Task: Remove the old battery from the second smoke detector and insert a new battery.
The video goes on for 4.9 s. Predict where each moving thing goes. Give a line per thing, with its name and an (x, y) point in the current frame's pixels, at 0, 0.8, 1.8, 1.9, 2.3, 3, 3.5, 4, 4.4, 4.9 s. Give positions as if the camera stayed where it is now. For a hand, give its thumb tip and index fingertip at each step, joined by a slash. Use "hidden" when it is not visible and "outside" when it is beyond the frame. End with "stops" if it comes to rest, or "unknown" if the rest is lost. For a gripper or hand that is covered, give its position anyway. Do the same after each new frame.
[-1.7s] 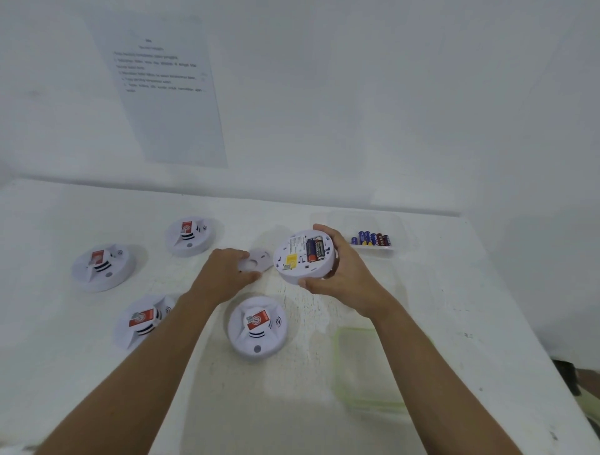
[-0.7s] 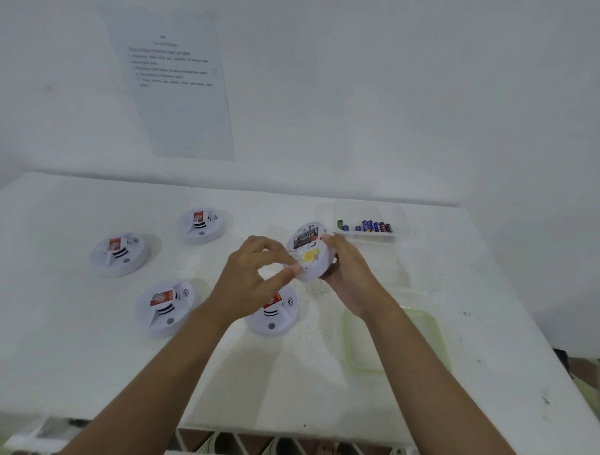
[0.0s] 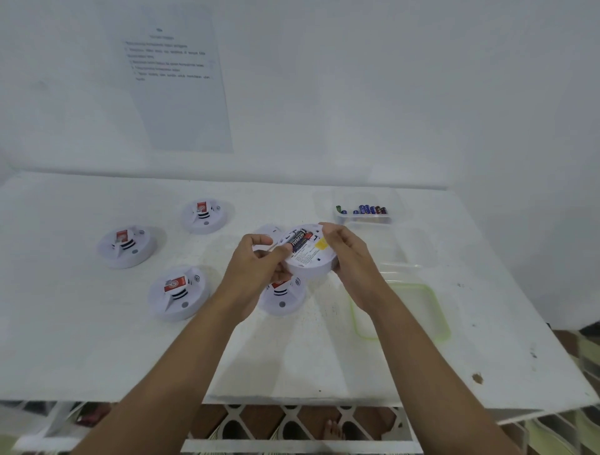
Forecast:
white round smoke detector: (307, 250) (383, 244) (434, 232) (436, 230) (436, 231) (431, 231) (438, 225) (440, 227) (437, 227) (425, 214)
dark blue and red battery: (301, 241) (368, 246) (381, 223) (376, 233) hidden hidden hidden hidden (364, 256) (364, 256)
black battery: (295, 237) (364, 244) (421, 229) (423, 228) (423, 225) (418, 228) (429, 225) (435, 223) (402, 216) (376, 258)
left hand: (289, 246)/(274, 242) (356, 241)/(373, 229) (383, 209)/(376, 209) (381, 220)/(374, 218) (371, 248)/(370, 240) (408, 235)/(415, 223) (423, 232)/(419, 230) (427, 237)/(428, 219) (388, 198)/(396, 204) (385, 245)/(370, 245)
right hand: (322, 227)/(315, 229) (384, 272)/(373, 220) (437, 254)/(430, 207) (439, 249)/(432, 205) (443, 247)/(426, 209) (421, 262)/(432, 209) (440, 255)/(433, 203) (438, 258)/(440, 208) (429, 256)/(442, 210) (412, 237)/(434, 196)

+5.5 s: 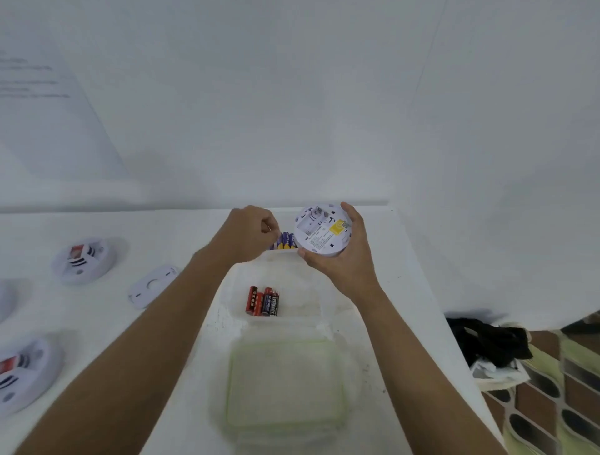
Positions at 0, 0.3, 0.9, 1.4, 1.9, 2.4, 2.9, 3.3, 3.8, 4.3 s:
white round smoke detector: (323, 229) (325, 222) (335, 222) (329, 227) (316, 232) (313, 237) (315, 231) (330, 221) (334, 227) (330, 233)
blue and yellow battery: hidden hidden hidden (277, 217) (298, 221) (303, 231) (304, 224) (323, 217) (327, 222) (322, 229)
left hand: (274, 233)/(273, 236) (281, 242)/(275, 232) (279, 246)/(279, 242) (281, 201)/(292, 199) (299, 223)/(294, 202) (309, 224)/(313, 215) (302, 227)/(309, 218) (279, 225)/(281, 221) (289, 243)/(288, 233) (277, 222)/(285, 227)
right hand: (300, 256)/(339, 209) (301, 245)/(341, 202) (315, 246)/(351, 205) (309, 252)/(344, 207) (301, 263)/(325, 210) (294, 262)/(316, 208) (296, 260)/(321, 208) (314, 250)/(338, 204) (321, 253)/(338, 215) (313, 261)/(339, 214)

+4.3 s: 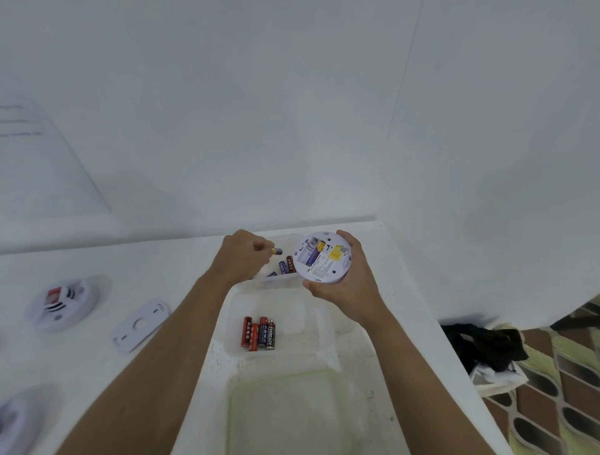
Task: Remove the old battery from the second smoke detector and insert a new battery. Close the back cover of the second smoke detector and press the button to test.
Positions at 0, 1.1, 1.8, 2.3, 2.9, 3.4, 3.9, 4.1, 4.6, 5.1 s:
white round smoke detector: (322, 257) (299, 272) (279, 276) (258, 280) (220, 276) (203, 291) (213, 304) (218, 313) (217, 346) (190, 369)
white oblong back cover: (141, 326) (141, 326) (141, 326) (141, 326) (155, 309) (149, 317) (182, 306) (193, 314) (203, 345) (179, 366)
blue and yellow battery: (315, 253) (289, 270) (269, 274) (247, 278) (208, 277) (189, 295) hidden hidden hidden hidden
blue and yellow battery: (276, 250) (279, 272) (258, 275) (237, 279) (200, 281) (181, 300) hidden hidden hidden hidden
left hand: (268, 249)/(277, 254) (275, 277)/(283, 264) (254, 282)/(254, 275) (235, 286)/(237, 282) (168, 314)/(159, 289) (152, 335)/(136, 298) (190, 320)/(187, 280) (204, 330)/(196, 286) (210, 367)/(204, 311) (184, 397)/(176, 330)
right hand: (308, 287)/(330, 238) (286, 306)/(303, 250) (269, 312)/(285, 251) (247, 324)/(266, 256) (215, 314)/(227, 255) (194, 330)/(209, 268) (206, 350)/(208, 277) (213, 360)/(211, 283) (219, 398)/(210, 308) (197, 428)/(183, 330)

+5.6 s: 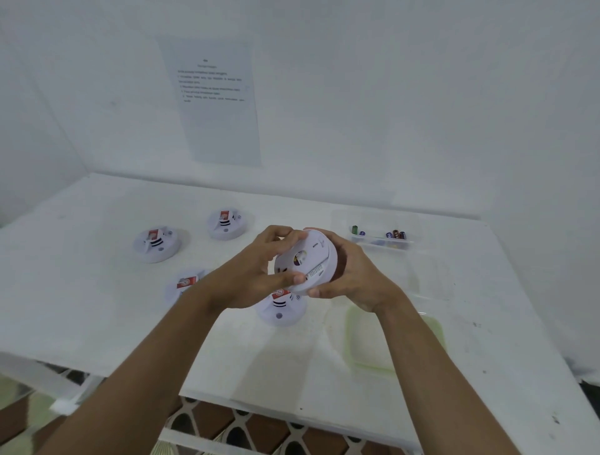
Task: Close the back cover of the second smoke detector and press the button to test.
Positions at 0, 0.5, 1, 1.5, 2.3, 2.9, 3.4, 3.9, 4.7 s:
white round smoke detector: (307, 261) (283, 250) (261, 244) (269, 242) (273, 244) (277, 243) (281, 242) (277, 241) (279, 231)
white oblong back cover: (302, 256) (278, 243) hidden hidden hidden hidden hidden hidden hidden
left hand: (302, 274)/(305, 233) (269, 276)/(272, 240) (241, 237)/(246, 216) (272, 264)/(256, 219) (277, 268)/(262, 222) (275, 263)/(265, 220) (273, 258)/(268, 219) (270, 256)/(264, 219) (273, 243)/(264, 209)
right hand: (307, 293)/(302, 238) (275, 260)/(279, 238) (285, 240)/(287, 224) (289, 241)/(293, 220) (294, 246)/(297, 222) (298, 244)/(301, 223) (302, 243)/(304, 223) (298, 238)/(300, 221) (301, 241)/(305, 223)

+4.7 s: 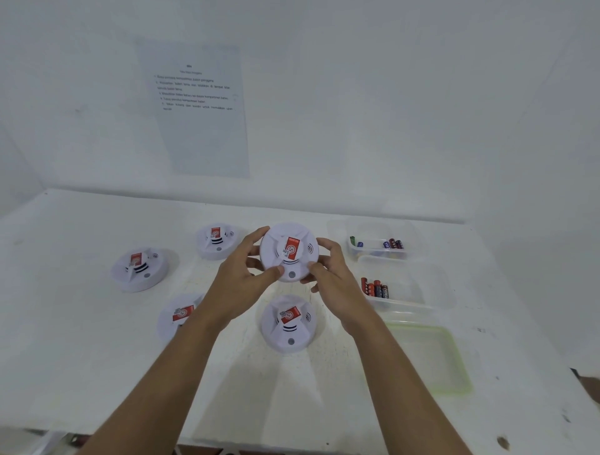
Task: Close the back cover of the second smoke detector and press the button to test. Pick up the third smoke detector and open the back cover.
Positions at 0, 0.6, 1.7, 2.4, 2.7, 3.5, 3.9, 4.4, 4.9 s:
white round smoke detector: (185, 319) (185, 319) (185, 319) (185, 319) (185, 319) (183, 318) (185, 287) (192, 280) (206, 283)
white oblong back cover: hidden hidden hidden hidden hidden hidden (161, 291) (172, 275) (190, 279)
left hand: (283, 265)/(269, 228) (284, 261)/(271, 230) (286, 248)/(286, 237) (284, 253)/(275, 245) (255, 252)/(255, 235) (141, 328)/(133, 317) (147, 314)/(139, 298) (175, 285)/(189, 285) (185, 279)/(197, 273)
right hand: (311, 260)/(312, 240) (304, 261)/(310, 238) (300, 248)/(301, 239) (297, 259)/(310, 249) (276, 253)/(283, 232) (169, 348)/(190, 291) (175, 282)/(196, 261) (195, 271)/(210, 257) (212, 322)/(211, 258)

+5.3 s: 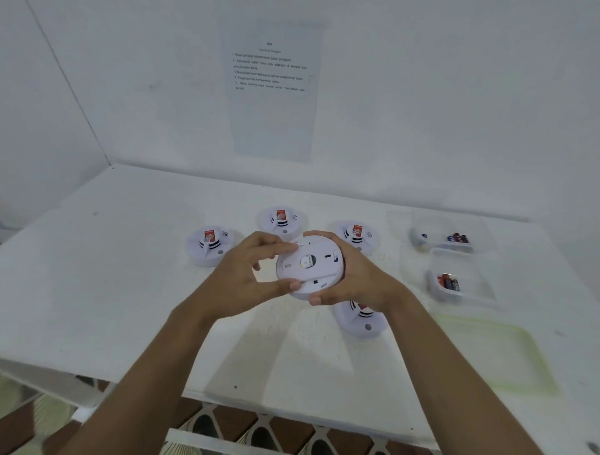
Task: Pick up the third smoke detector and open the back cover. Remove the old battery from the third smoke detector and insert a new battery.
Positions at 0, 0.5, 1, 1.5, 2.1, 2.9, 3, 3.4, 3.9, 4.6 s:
white round smoke detector: (310, 266) (319, 275) (319, 271) (321, 275) (332, 274) (336, 282) (335, 285) (338, 270) (346, 272) (356, 275)
white oblong back cover: (308, 261) (311, 268) (309, 265) (304, 265) (272, 269) (271, 292) (251, 295) stops
left hand: (299, 282)/(298, 247) (307, 296)/(305, 254) (305, 290)/(303, 253) (299, 290)/(297, 257) (271, 290)/(264, 268) (277, 288)/(280, 272) (286, 270)/(293, 269) (310, 262)/(304, 256) (321, 269)/(310, 269) (329, 273)/(327, 254)
right hand: (312, 303)/(304, 242) (318, 310)/(309, 248) (319, 306)/(311, 243) (318, 309)/(312, 248) (325, 307)/(330, 252) (332, 312)/(334, 257) (333, 317)/(333, 259) (340, 296)/(349, 248) (359, 266)/(353, 250) (347, 292)/(359, 252)

